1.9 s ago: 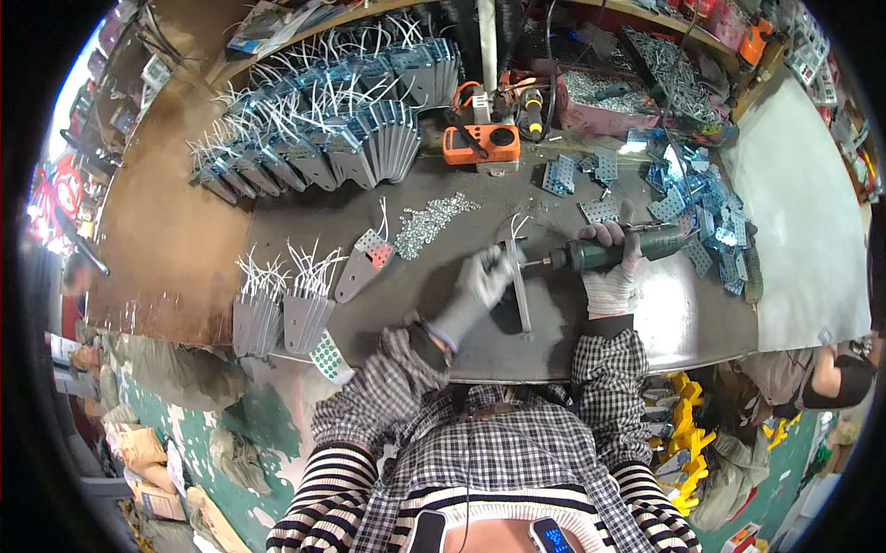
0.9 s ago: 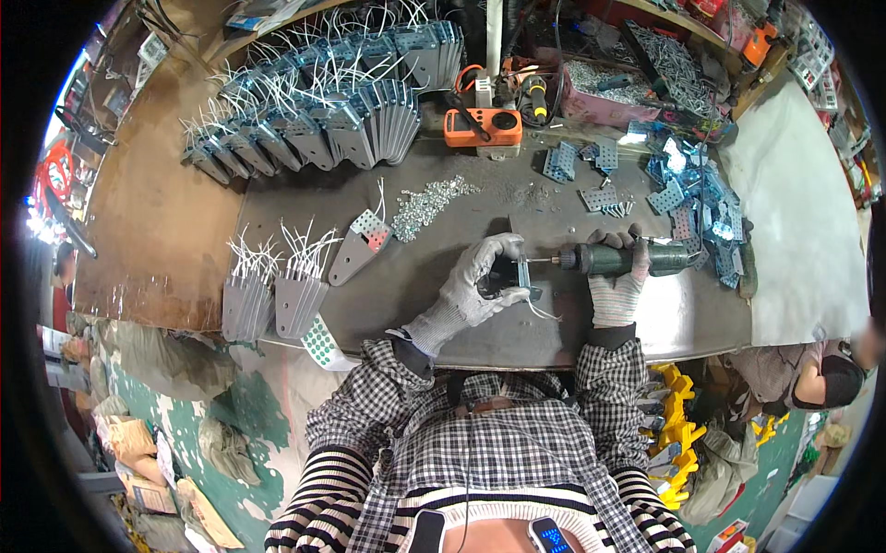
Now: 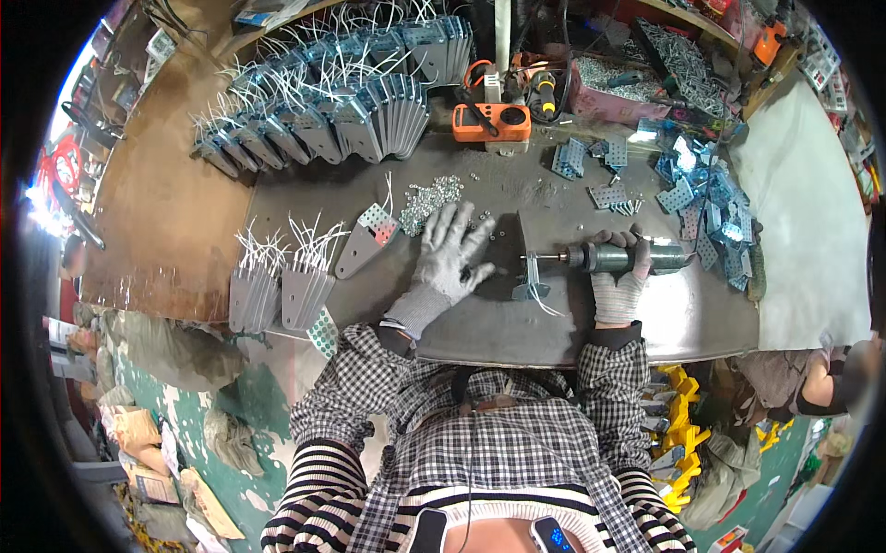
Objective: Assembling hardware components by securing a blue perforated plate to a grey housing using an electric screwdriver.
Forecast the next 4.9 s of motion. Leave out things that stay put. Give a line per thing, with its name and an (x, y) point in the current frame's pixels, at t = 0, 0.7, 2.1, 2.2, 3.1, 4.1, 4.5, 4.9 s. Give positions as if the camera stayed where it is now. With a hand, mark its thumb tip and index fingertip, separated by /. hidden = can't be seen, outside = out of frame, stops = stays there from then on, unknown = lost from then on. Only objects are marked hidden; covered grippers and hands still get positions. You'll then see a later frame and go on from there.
dark green electric screwdriver: (623, 257) (623, 258) (635, 271) (634, 271) (633, 259) (628, 254) stops
left hand: (489, 264)/(491, 220) (512, 260)/(512, 248) (513, 264)/(523, 253) (513, 264)/(524, 253) (514, 264)/(519, 253) (511, 262)/(513, 258) (505, 257)/(510, 256) (490, 258)/(509, 250)
right hand: (646, 243)/(640, 230) (645, 243)/(639, 229) (654, 257)/(647, 244) (655, 259)/(648, 246) (653, 249)/(646, 229) (645, 242)/(638, 223) stops

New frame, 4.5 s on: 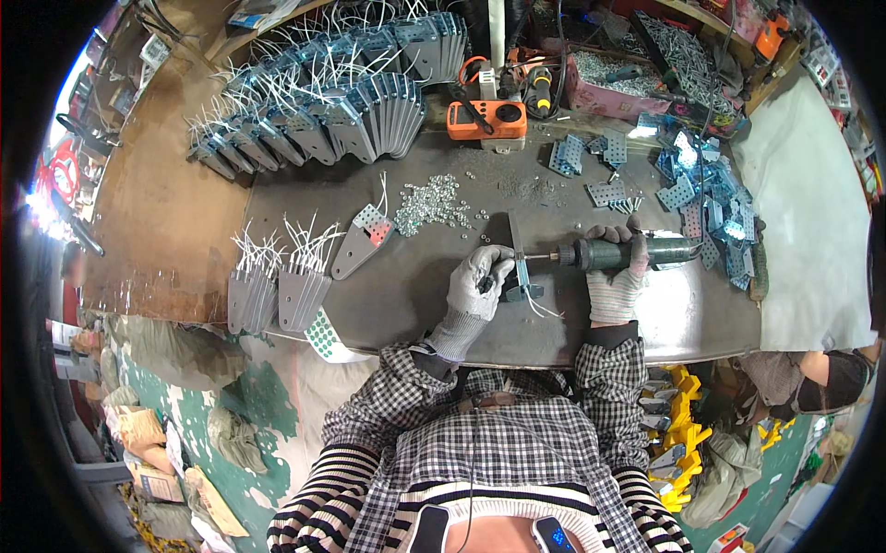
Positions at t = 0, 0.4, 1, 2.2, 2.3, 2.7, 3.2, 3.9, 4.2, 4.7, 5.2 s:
dark green electric screwdriver: (626, 253) (624, 253) (626, 253) (629, 254) (628, 253) (627, 251) (636, 248) (661, 203) (685, 208) (675, 276) (676, 264)
grey wired housing with blue plates: (519, 259) (520, 259) (522, 259) (526, 258) (524, 258) (524, 257) (524, 257) (544, 270) (553, 285) (365, 229) (356, 225)
left hand: (501, 257)/(507, 255) (486, 258)/(505, 249) (499, 265)/(507, 237) (510, 260)/(514, 252) (510, 256)/(510, 254) (516, 249)/(513, 254) (518, 248)/(520, 251) (502, 279)/(531, 259) (532, 286)/(573, 271) (375, 248)/(350, 198) (365, 255)/(338, 213)
right hand: (642, 240)/(636, 220) (642, 240)/(636, 221) (642, 241)/(637, 226) (645, 240)/(640, 228) (644, 241)/(639, 228) (644, 238)/(638, 223) (643, 228)/(645, 227) (657, 221)/(634, 170) (668, 237)/(690, 220) (640, 238)/(650, 214) (609, 246)/(613, 226)

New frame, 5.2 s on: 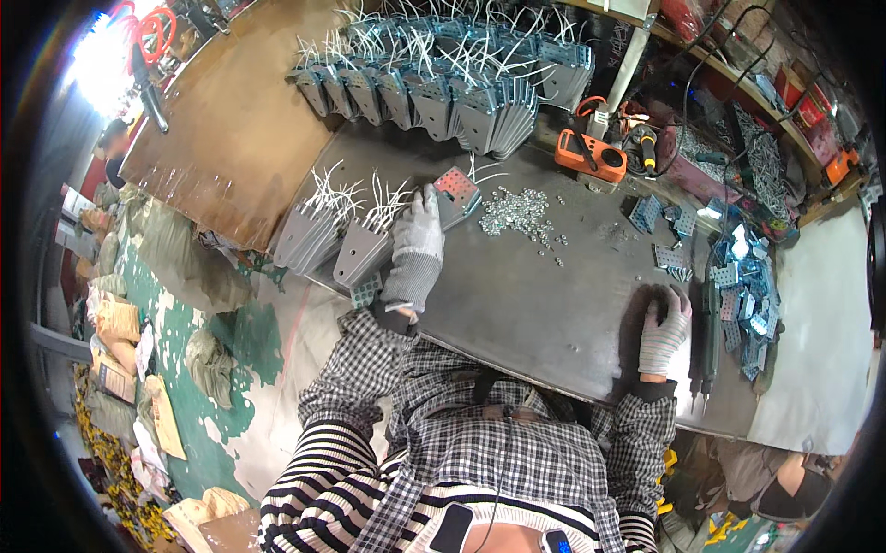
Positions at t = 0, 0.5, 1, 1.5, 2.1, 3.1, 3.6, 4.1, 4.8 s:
grey housing with white wires: hidden (372, 246) (362, 244) (571, 322) (576, 309) (568, 294) (579, 297) (592, 312) (663, 301)
blue perforated plate: (670, 259) (671, 259) (674, 254) (582, 294) (590, 280) (578, 265) (590, 265) (605, 272) (672, 278)
left hand: (438, 236)/(428, 187) (370, 248)/(360, 211) (361, 243)/(356, 222) (562, 309)/(579, 308) (583, 290)/(597, 297) (582, 278)/(588, 286) (579, 278)/(590, 284) (594, 294)/(595, 294) (655, 278)/(649, 275)
right hand: (657, 305)/(665, 288) (678, 280)/(687, 262) (668, 267)/(674, 266) (609, 300)/(614, 284) (677, 264)/(676, 262) (632, 281)/(630, 271) (620, 284)/(618, 270) (602, 283)/(607, 275) (649, 318)/(679, 280)

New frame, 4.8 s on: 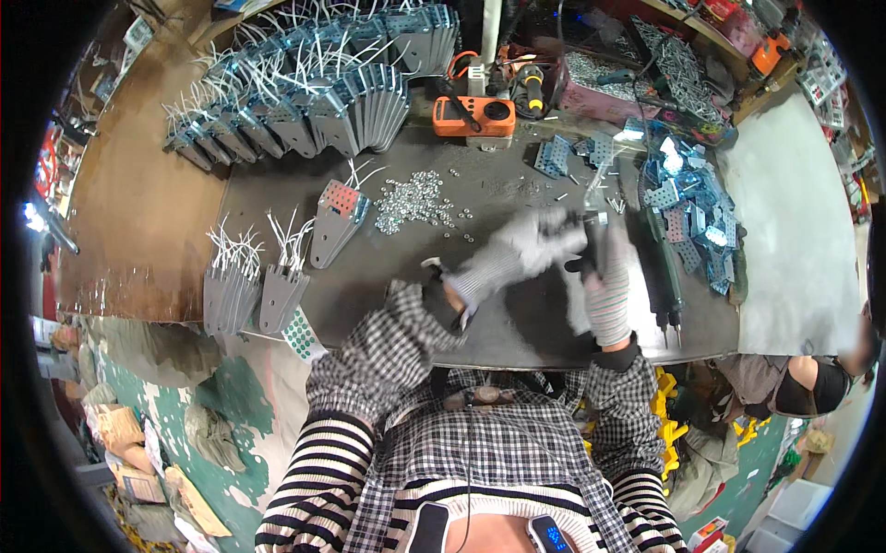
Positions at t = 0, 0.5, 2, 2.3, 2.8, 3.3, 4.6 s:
grey housing with white wires: (594, 246) (610, 252) (535, 262) (532, 261) (510, 257) (511, 254) (504, 256)
blue perforated plate: (552, 158) (540, 180) (513, 238) (516, 235) (501, 232) stops
left hand: (576, 226)/(571, 222) (515, 171)/(514, 165) (489, 231)/(496, 216) (498, 226)/(496, 214) (509, 218)/(503, 224) (451, 223)/(454, 217) (490, 253)/(498, 235)
right hand: (584, 269)/(605, 219) (608, 282)/(620, 230) (540, 301)/(541, 233) (530, 298)/(538, 233) (504, 288)/(519, 237) (505, 291)/(524, 239) (515, 280)/(537, 240)

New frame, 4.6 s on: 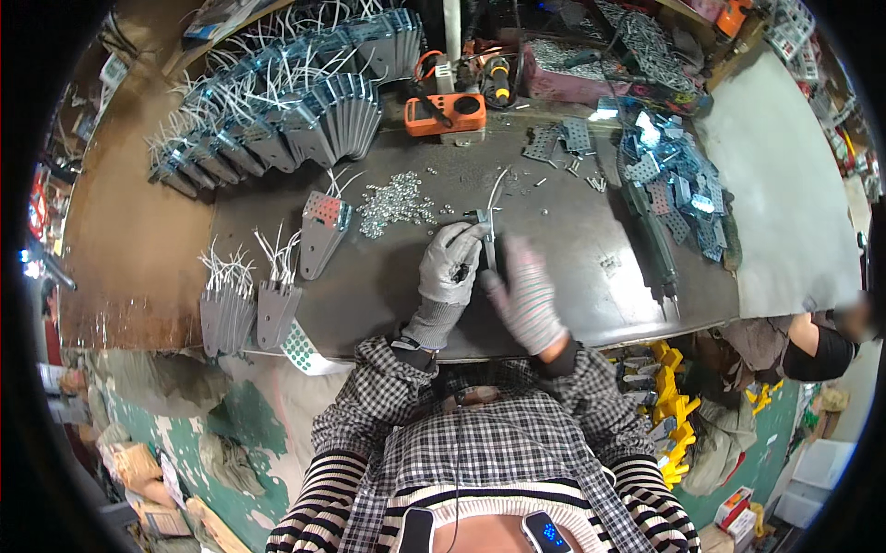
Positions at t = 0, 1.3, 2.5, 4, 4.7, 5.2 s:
dark green electric screwdriver: (651, 238) (600, 229) (594, 229) (604, 239) stops
blue perforated plate: (483, 224) (485, 227) (484, 226) (495, 266) stops
left hand: (476, 245)/(482, 226) (482, 245)/(484, 227) (483, 250)/(478, 221) (498, 280)/(487, 236) (431, 234)/(436, 223) (454, 222)/(460, 228)
right hand: (505, 269)/(523, 227) (615, 210)/(611, 196) (610, 211)/(606, 200) (618, 223)/(614, 206) stops

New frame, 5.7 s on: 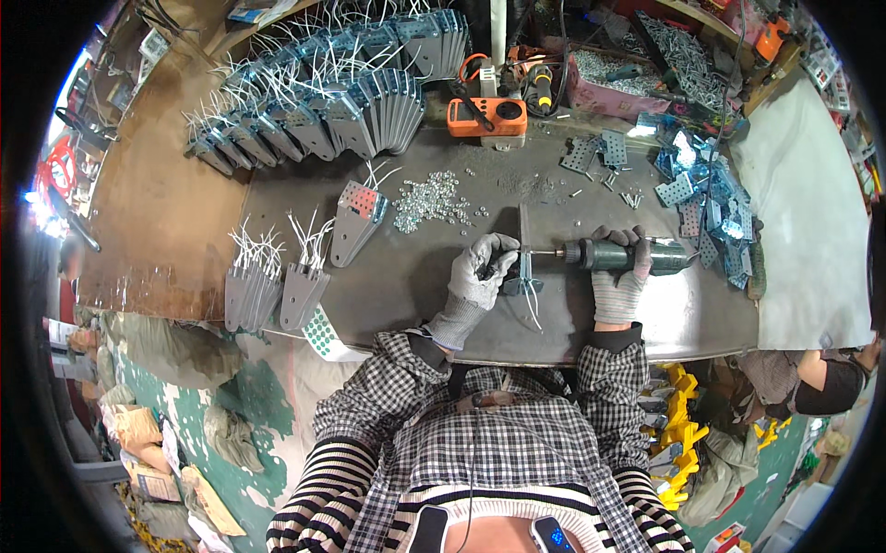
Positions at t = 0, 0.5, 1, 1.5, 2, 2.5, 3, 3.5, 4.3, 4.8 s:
dark green electric screwdriver: (627, 256) (627, 256) (628, 255) (636, 247) (677, 198) (675, 261) stops
grey housing with white wires: (526, 254) (526, 254) (523, 253) (518, 252) (502, 254) (355, 197) (347, 219) stops
grey housing with white wires: (302, 296) (302, 296) (302, 296) (302, 296) (302, 296) (302, 296) (313, 289) (345, 275) (522, 294) (486, 281)
blue perforated plate: (522, 275) (522, 275) (520, 275) (513, 275) (504, 282) (360, 174) (354, 199) stops
blue perforated plate: hidden hidden hidden hidden hidden hidden hidden (725, 237) (529, 259) (485, 247)
left hand: (505, 255)/(512, 246) (500, 245)/(513, 249) (519, 241)/(513, 240) (507, 242)/(508, 231) (483, 265)/(526, 252) (387, 212)/(337, 183) (328, 286)/(282, 252) (317, 266)/(339, 239) (517, 272)/(536, 272) (487, 258)/(509, 259)
right hand: (645, 243)/(641, 230) (646, 244)/(642, 230) (643, 241)/(640, 226) (637, 226)/(642, 237) (659, 218)/(668, 202) (662, 251)/(680, 226) (621, 255)/(631, 228) (709, 251)/(726, 239) (544, 248)/(546, 239) (592, 189)/(586, 174)

